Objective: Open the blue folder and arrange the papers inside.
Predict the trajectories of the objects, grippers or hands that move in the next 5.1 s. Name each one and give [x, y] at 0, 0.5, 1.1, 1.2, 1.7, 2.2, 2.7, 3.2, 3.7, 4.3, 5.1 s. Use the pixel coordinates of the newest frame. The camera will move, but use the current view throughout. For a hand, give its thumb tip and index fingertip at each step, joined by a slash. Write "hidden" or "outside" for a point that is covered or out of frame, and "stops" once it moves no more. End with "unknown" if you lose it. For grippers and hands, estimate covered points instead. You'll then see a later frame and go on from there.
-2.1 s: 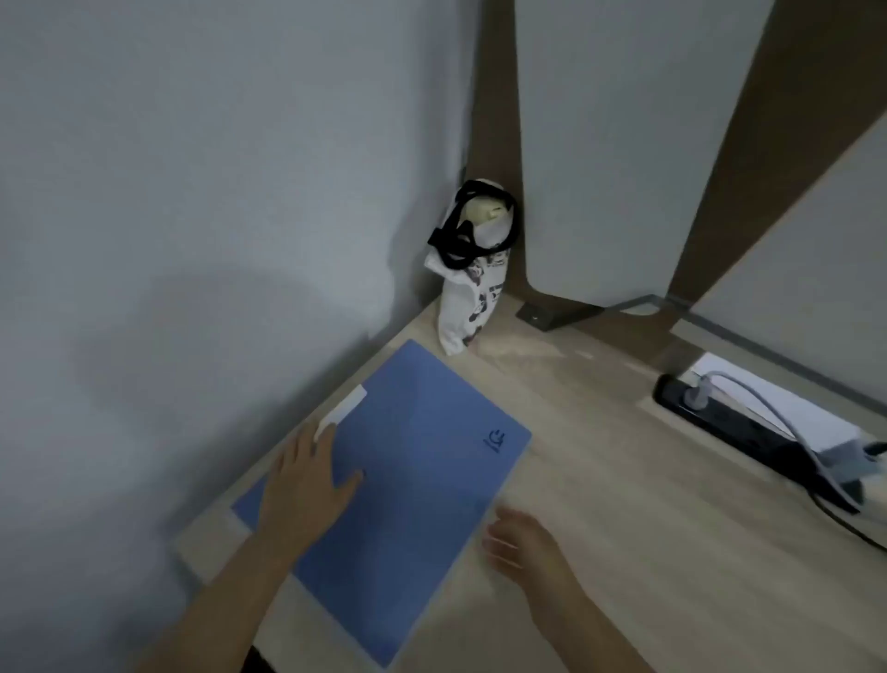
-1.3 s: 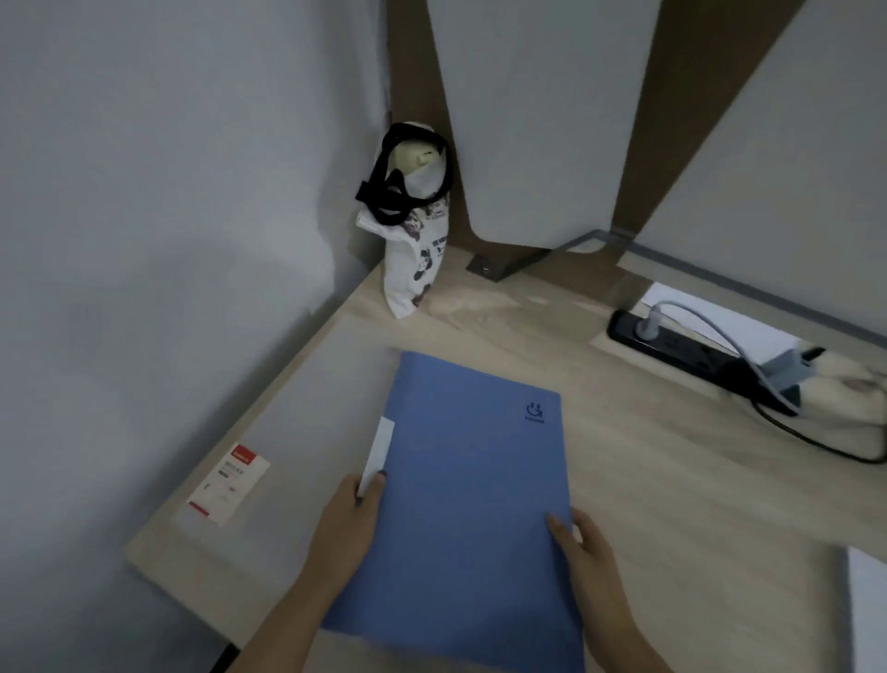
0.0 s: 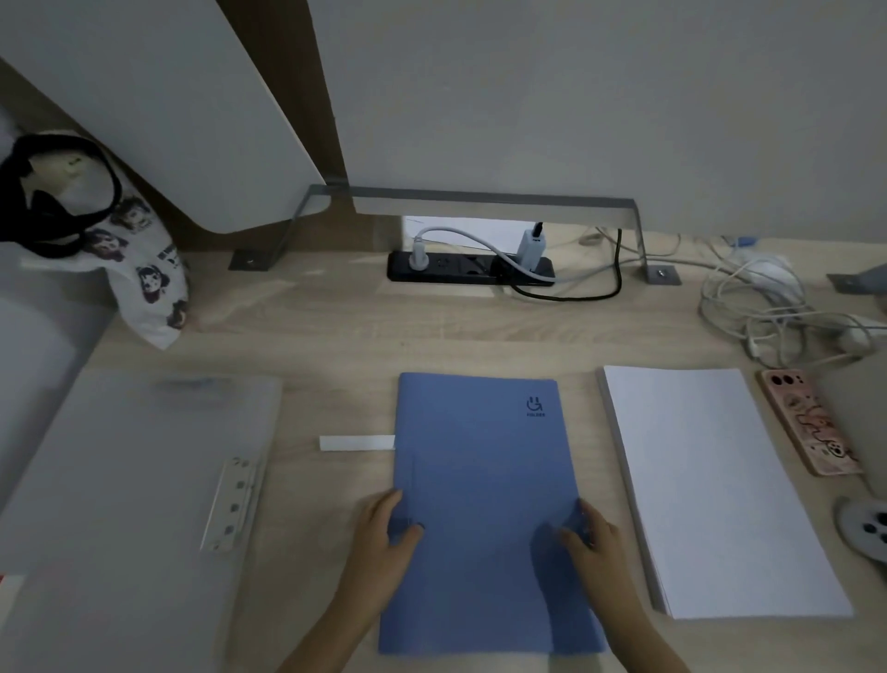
blue folder: [485, 506] [510, 515] [430, 512] [417, 514] [412, 494] [405, 492] [409, 491] [415, 487] stops
thick stack of white paper: [714, 483] [714, 483] [714, 483] [714, 483] [714, 483] [714, 483] [714, 483] [714, 483] [714, 483] [714, 483] [760, 476]
left hand: [420, 525]/[405, 491] [436, 502]/[447, 493] [390, 488]/[386, 430] [404, 478]/[389, 436] [276, 459]/[295, 429] [345, 501]/[352, 455] [404, 489]/[400, 445] [428, 492]/[410, 455] [611, 483]/[608, 457] [648, 477]/[652, 473] [677, 476]/[673, 460]
right hand: [556, 532]/[560, 511] [609, 499]/[572, 494] [381, 503]/[378, 463] [373, 502]/[375, 465] [400, 510]/[408, 468] [395, 526]/[400, 555] [469, 521]/[487, 482] [536, 522]/[544, 465] [674, 484]/[665, 456] [668, 485]/[663, 455] [691, 480]/[675, 462]

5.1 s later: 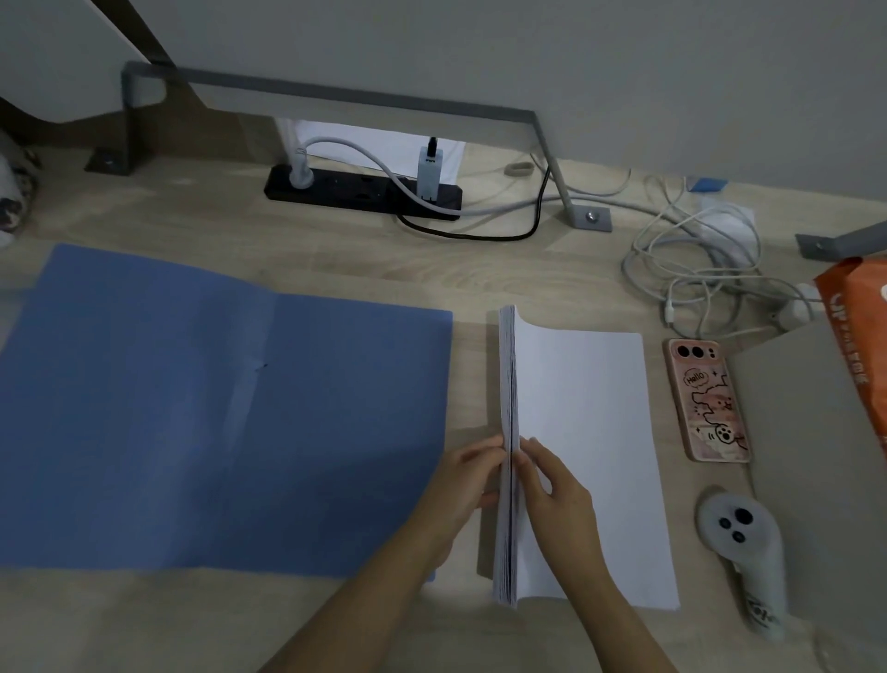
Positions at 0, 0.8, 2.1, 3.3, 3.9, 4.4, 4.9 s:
blue folder: [236, 423] [236, 423] [236, 423] [211, 423] [215, 429] [189, 441] [356, 430]
thick stack of white paper: [582, 458] [481, 434] stops
thin bundle of white sheets: hidden [586, 458] [573, 459] [338, 433] [346, 436] [339, 435] hidden
left hand: [500, 446]/[512, 428] [520, 441]/[501, 408] [506, 430]/[496, 432] [239, 463]/[254, 451] [51, 431]/outside outside [269, 483]/[273, 433]
right hand: [519, 452]/[520, 430] [527, 457]/[526, 440] [526, 456]/[520, 442] [390, 456]/[393, 438] [393, 460]/[398, 445] [398, 439]/[391, 445] [456, 435]/[396, 447]

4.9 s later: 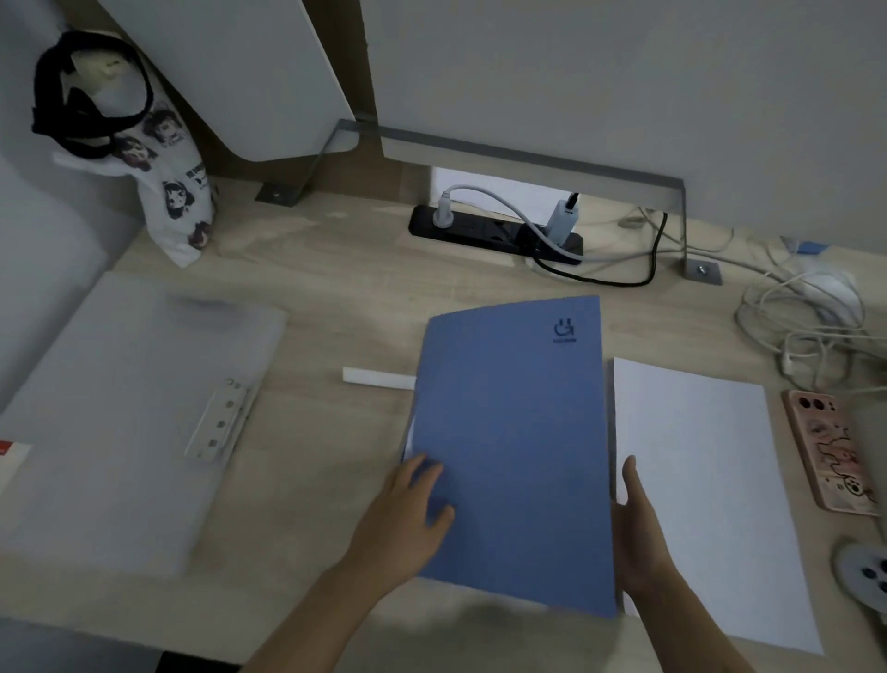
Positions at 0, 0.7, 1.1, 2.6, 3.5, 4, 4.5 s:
blue folder: [513, 451] [500, 454] [498, 456] [463, 462] [451, 459] [454, 471] [438, 468]
left hand: [454, 492]/[445, 446] [422, 439]/[403, 424] [384, 423]/[394, 430] [406, 436]/[393, 461] [372, 420]/[354, 427] [381, 416]/[351, 410] [372, 406]/[377, 416]
right hand: [619, 464]/[545, 470] [567, 487]/[536, 483] [568, 490]/[540, 483] [474, 472]/[512, 419] [516, 486]/[519, 447] [523, 499]/[526, 462] [505, 494]/[512, 458]

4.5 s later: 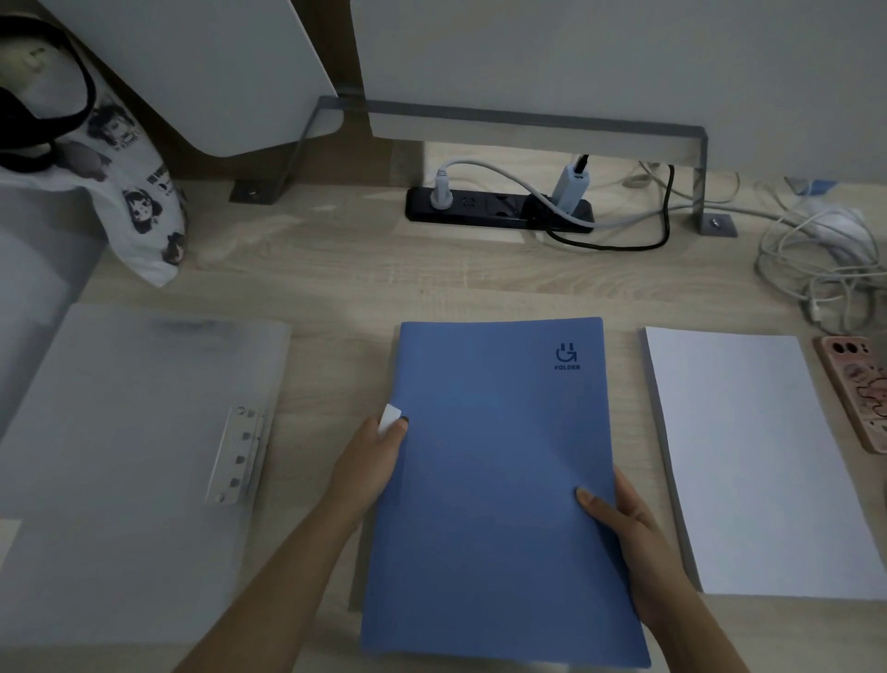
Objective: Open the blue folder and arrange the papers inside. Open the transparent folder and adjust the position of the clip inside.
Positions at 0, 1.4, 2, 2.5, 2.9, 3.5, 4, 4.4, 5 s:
blue folder: [503, 479] [375, 449] [370, 442] stops
transparent folder with metal clips: [136, 465] [136, 465] [167, 467] [217, 447] [480, 439] [557, 452] [439, 462] [436, 450] [436, 455]
left hand: [405, 416]/[409, 424] [295, 447]/[293, 422] [39, 480]/outside [16, 458]/[53, 489] [382, 425]/[390, 448] [496, 452]/[456, 416] [413, 399]/[403, 371] [216, 433]/[238, 420] [213, 476]/[236, 471]
right hand: [571, 493]/[572, 452] [454, 470]/[454, 428] [221, 520]/[201, 486] [313, 469]/[317, 408] [572, 462]/[577, 428] [691, 450]/[669, 418] [393, 466]/[361, 423] [433, 468]/[447, 402] [419, 483]/[437, 414]

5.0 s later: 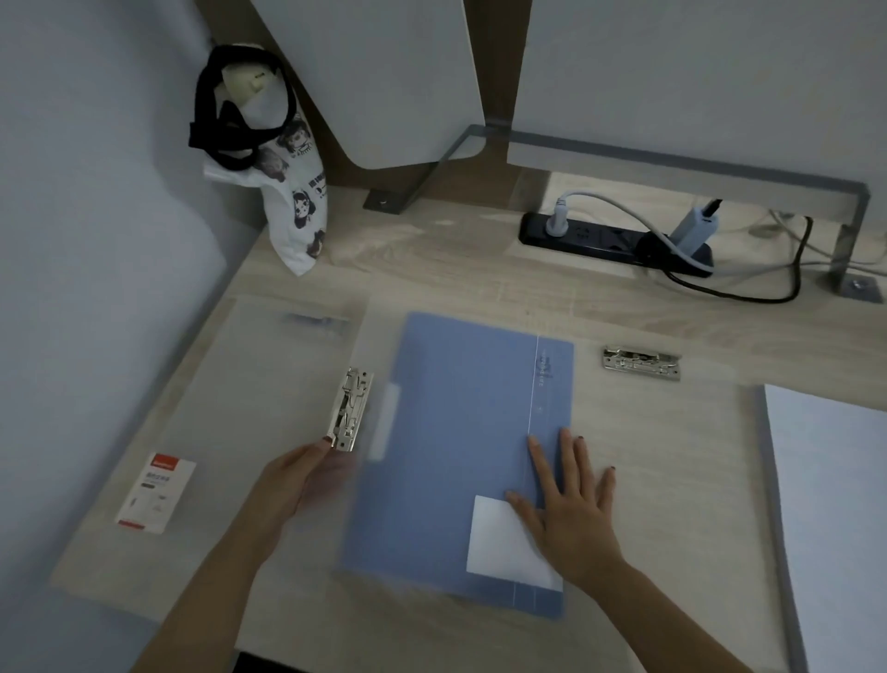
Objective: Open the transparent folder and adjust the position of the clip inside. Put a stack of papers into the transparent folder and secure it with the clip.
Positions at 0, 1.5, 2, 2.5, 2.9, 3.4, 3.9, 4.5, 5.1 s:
thick stack of white paper: [834, 527] [834, 527] [834, 527] [834, 527] [834, 527] [834, 527] [834, 527] [834, 527] outside
left hand: [328, 449]/[347, 448] [372, 337]/[351, 314] [561, 410]/[553, 381] [564, 411]/[557, 374] [564, 412]/[557, 374] [559, 415]/[558, 374] [643, 435]/[616, 401] [853, 540]/[843, 542] [867, 534]/outside
right hand: [518, 495]/[537, 432] [511, 486]/[539, 438] [601, 422]/[615, 391] [604, 369]/[611, 342] [613, 362]/[619, 342] [709, 360]/[715, 351] [866, 515]/[849, 483] [852, 564]/[834, 527] [874, 543]/[843, 515]

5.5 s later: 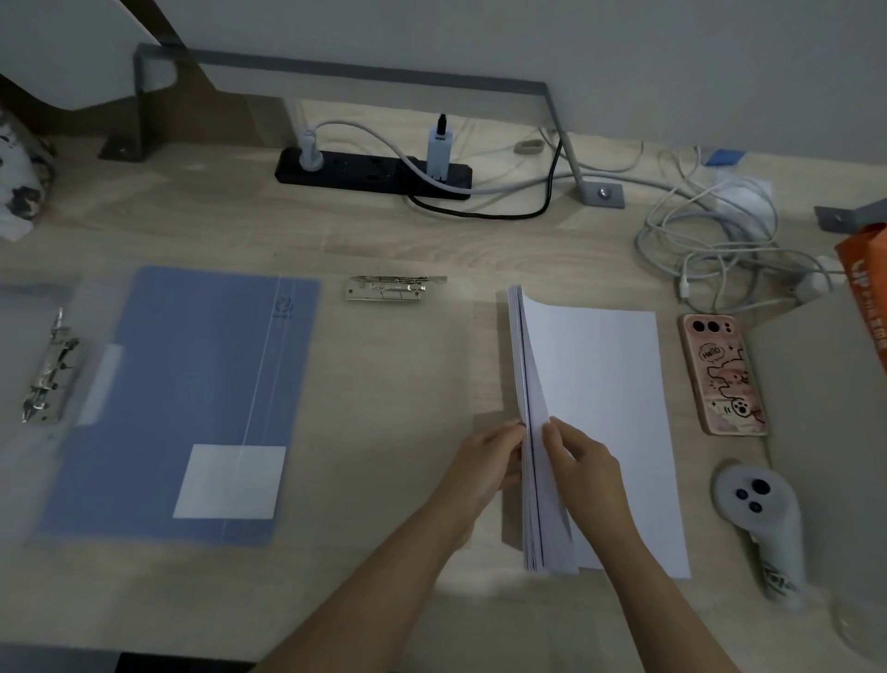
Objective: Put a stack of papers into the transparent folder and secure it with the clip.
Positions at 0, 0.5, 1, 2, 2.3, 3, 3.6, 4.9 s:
thick stack of white paper: [599, 433] [483, 363] stops
thin bundle of white sheets: hidden [595, 430] [597, 430] [595, 430] [593, 429] [593, 428] [584, 431] [361, 440]
left hand: [524, 426]/[549, 427] [542, 402]/[529, 400] [535, 418]/[517, 396] [539, 426]/[510, 391] [535, 432]/[502, 391] [530, 441]/[498, 390] [513, 427]/[500, 396] [277, 418]/[279, 439]
right hand: [545, 426]/[535, 454] [552, 428]/[528, 423] [555, 432]/[543, 419] [552, 433]/[546, 418] [552, 437]/[546, 419] [551, 436]/[545, 420] [551, 436]/[544, 420] [442, 422]/[437, 438]

